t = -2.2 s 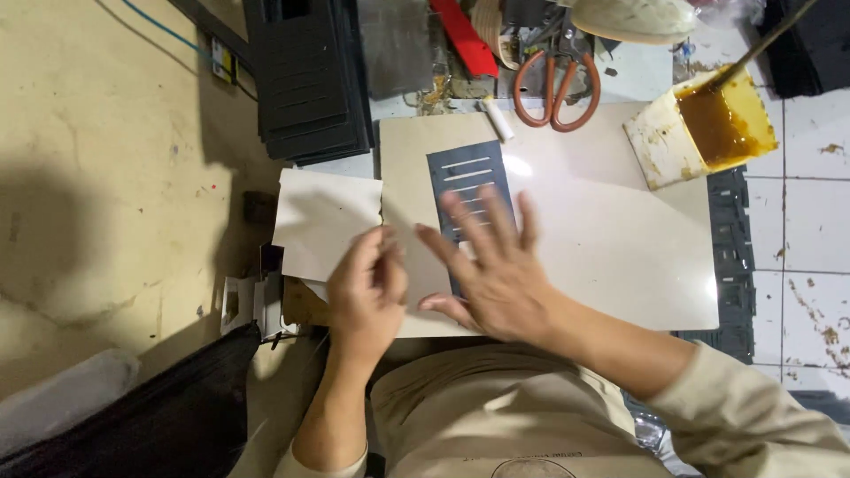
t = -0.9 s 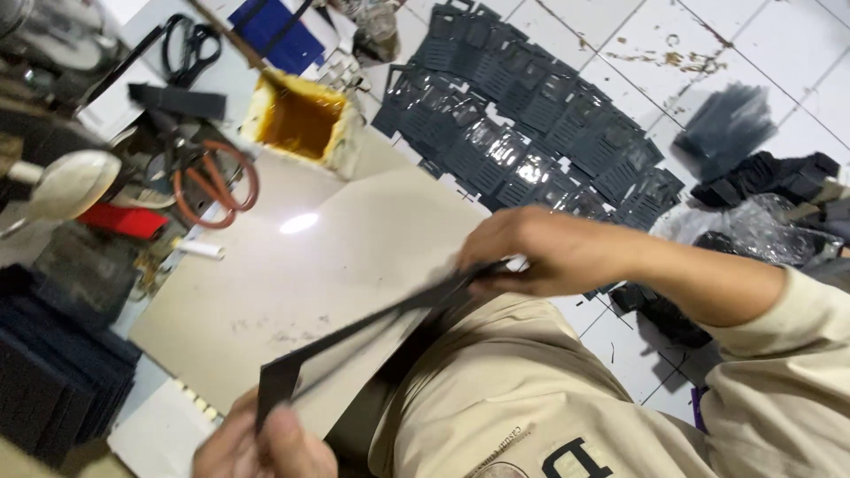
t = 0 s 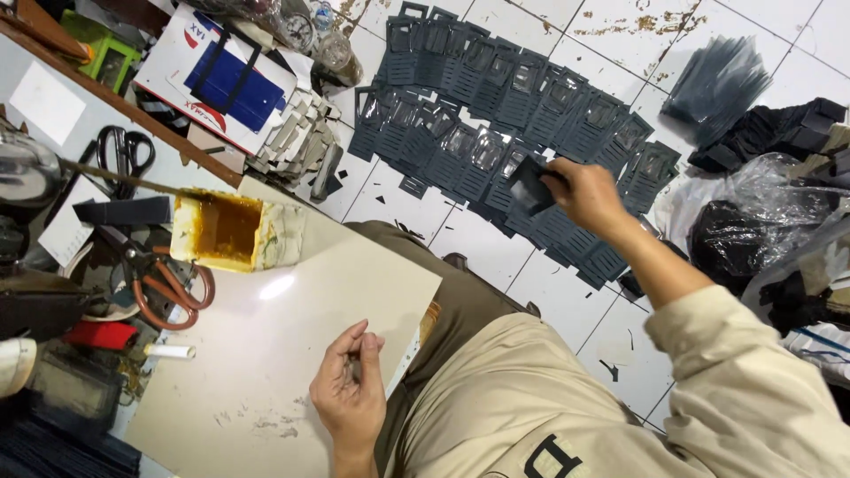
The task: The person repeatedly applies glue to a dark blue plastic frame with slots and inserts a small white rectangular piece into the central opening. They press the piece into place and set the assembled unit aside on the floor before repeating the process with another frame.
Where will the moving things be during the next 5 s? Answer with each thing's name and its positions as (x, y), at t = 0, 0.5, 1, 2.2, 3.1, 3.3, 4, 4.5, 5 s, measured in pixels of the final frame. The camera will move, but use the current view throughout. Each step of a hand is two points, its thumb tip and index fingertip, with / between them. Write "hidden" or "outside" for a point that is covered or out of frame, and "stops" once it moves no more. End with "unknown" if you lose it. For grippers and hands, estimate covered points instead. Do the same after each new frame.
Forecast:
dark blue slotted frame: (531, 186) (491, 219) hidden hidden hidden hidden hidden hidden hidden
dark blue slotted frame: (91, 477) (91, 477) (91, 477) (91, 477) outside outside (325, 380) (315, 395) (306, 407)
white glue applicator stick: (169, 352) (169, 352) (169, 352) (169, 352) (209, 362) (203, 347) (249, 235) (247, 239) (271, 271)
left hand: (369, 340)/(360, 323) (372, 337)/(361, 321) (367, 331)/(361, 313) (158, 474)/(126, 470) outside outside (309, 431)/(276, 428) (313, 428)/(266, 436) (322, 420)/(263, 439)
right hand: (545, 181)/(545, 171) (504, 240)/(499, 229) (472, 233)/(475, 234) (286, 368)/(283, 359) (245, 365)/(216, 360) (241, 334)/(216, 324) (242, 223)/(232, 202) (228, 220)/(225, 201) (290, 232)/(265, 224)

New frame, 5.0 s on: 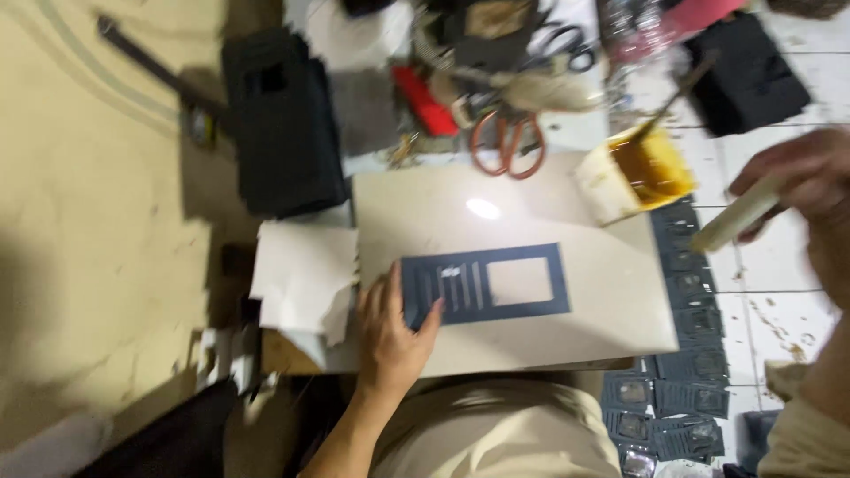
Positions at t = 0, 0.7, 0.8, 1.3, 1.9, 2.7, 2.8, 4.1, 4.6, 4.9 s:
dark blue slotted frame: (483, 285) (478, 278) (478, 278) (478, 278) (478, 278) (478, 278) (478, 278) (478, 264) (514, 276) (517, 279)
white glue applicator stick: (737, 216) (504, 239) (501, 238) (498, 242) (503, 288) (459, 259) (459, 257) (696, 165) (662, 164) (683, 166)
left hand: (438, 303)/(393, 260) (445, 303)/(399, 256) (445, 302)/(399, 255) (444, 300)/(399, 254) (441, 293)/(402, 250) (440, 222)/(407, 184) (441, 224)/(408, 187) (463, 215)/(461, 181) (496, 234)/(504, 200) (410, 273)/(407, 245)
right hand: (775, 216)/(751, 191) (514, 241)/(507, 223) (512, 241)/(506, 224) (509, 244)/(502, 227) (519, 294)/(505, 273) (474, 262)/(464, 247) (474, 263)/(463, 248) (715, 173)/(715, 151) (680, 163)/(667, 142) (690, 175)/(685, 152)

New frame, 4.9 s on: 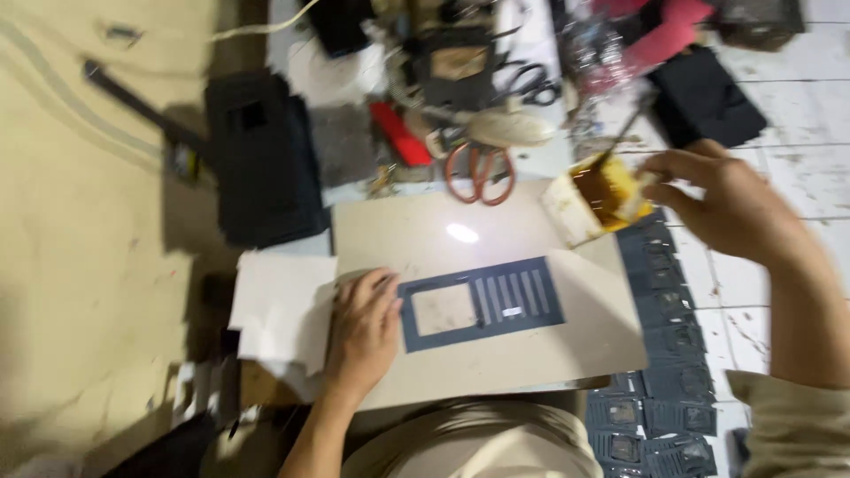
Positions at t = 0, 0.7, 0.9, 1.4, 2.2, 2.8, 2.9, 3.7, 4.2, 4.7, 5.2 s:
white glue applicator stick: (643, 187) (429, 281) (433, 280) (440, 262) (448, 271) (444, 270) (441, 269) (447, 271) (447, 267) (435, 272) (433, 277)
left hand: (395, 300)/(391, 273) (405, 311)/(406, 282) (407, 313)/(406, 281) (407, 306)/(405, 279) (418, 306)/(417, 279) (418, 308)/(415, 283) (419, 308)/(415, 283) (445, 305)/(427, 258) (403, 301)/(393, 275) (414, 305)/(409, 274) (414, 304)/(409, 273)
right hand: (651, 194)/(644, 174) (445, 279)/(432, 258) (441, 281)/(435, 260) (453, 279)/(440, 259) (452, 269)/(451, 253) (450, 267)/(449, 250) (448, 267)/(446, 251) (448, 284)/(448, 264) (457, 267)/(454, 253) (442, 273)/(438, 256) (441, 278)/(436, 259)

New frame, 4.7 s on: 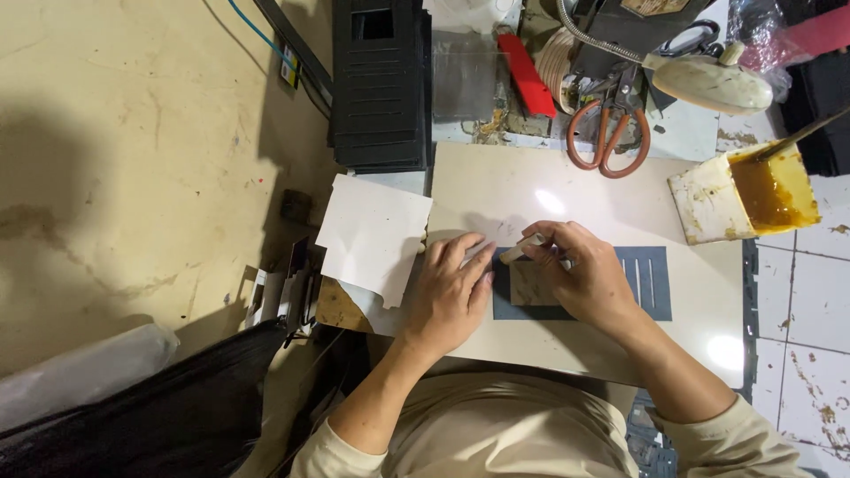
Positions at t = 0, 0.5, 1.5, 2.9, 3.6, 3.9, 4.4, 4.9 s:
dark blue slotted frame: (580, 283) (580, 283) (580, 283) (636, 396) (534, 321) stops
white glue applicator stick: (522, 248) (521, 257) (516, 260) (706, 188) (733, 219) (666, 268) (523, 245) (524, 284)
left hand: (490, 278)/(491, 246) (490, 277)/(491, 244) (486, 281)/(490, 246) (598, 377)/(634, 374) (482, 308)/(482, 274) (502, 329)/(484, 275) (517, 355)/(487, 268) (516, 352)/(485, 267)
right hand: (530, 252)/(530, 233) (527, 256)/(526, 235) (527, 268)/(524, 249) (770, 194)/(778, 174) (809, 212)/(804, 190) (703, 260)/(696, 246) (530, 244)/(526, 223) (527, 278)/(519, 260)

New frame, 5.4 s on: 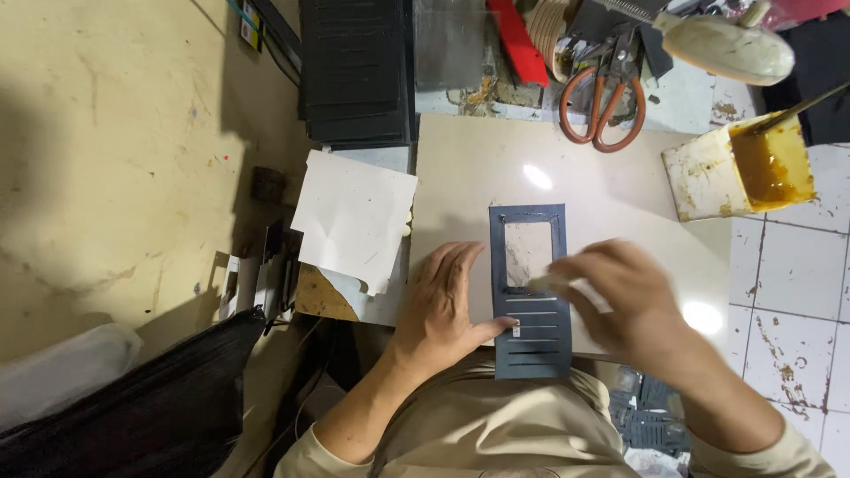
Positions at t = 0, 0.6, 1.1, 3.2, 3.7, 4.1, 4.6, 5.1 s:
dark blue slotted frame: (530, 293) (521, 288) (568, 295) (622, 191) stops
white glue applicator stick: (547, 281) (628, 119) (623, 124) (669, 121) stops
brown wallet with dark leather panels: hidden hidden hidden outside outside outside (575, 396) (454, 411)
left hand: (506, 327)/(479, 244) (497, 377)/(480, 372) (608, 245)/(616, 220) unknown
right hand: (564, 290)/(556, 264) (612, 172)/(627, 134) (611, 179)/(629, 145) outside outside unknown

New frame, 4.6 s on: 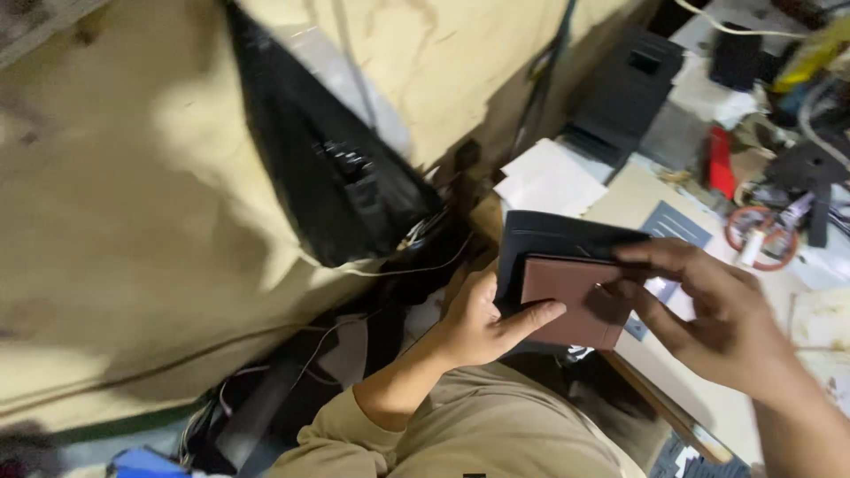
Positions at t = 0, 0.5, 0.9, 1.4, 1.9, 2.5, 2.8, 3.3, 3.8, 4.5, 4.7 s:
brown wallet with dark leather panels: (571, 295) (464, 303) (461, 318) (457, 327) (454, 332) (433, 328) (449, 322) (382, 329) (247, 364) (227, 357) (208, 374)
left hand: (560, 316)/(553, 268) (461, 321)/(448, 288) (445, 356)/(433, 303) (419, 346)/(435, 340) (418, 346)/(419, 351) (429, 342)/(425, 319) (433, 341)/(429, 306) (366, 345)/(360, 301) (234, 375)/(230, 349) (208, 362)/(209, 361) (228, 388)/(225, 386)
right hand: (633, 295)/(636, 251) (476, 310)/(483, 260) (481, 321)/(479, 280) (470, 307)/(456, 287) (465, 298)/(444, 295) (452, 310)/(445, 300) (474, 308)/(467, 303) (486, 305)/(481, 288) (488, 292)/(486, 275) (513, 299)/(515, 286) (529, 300)/(521, 299)

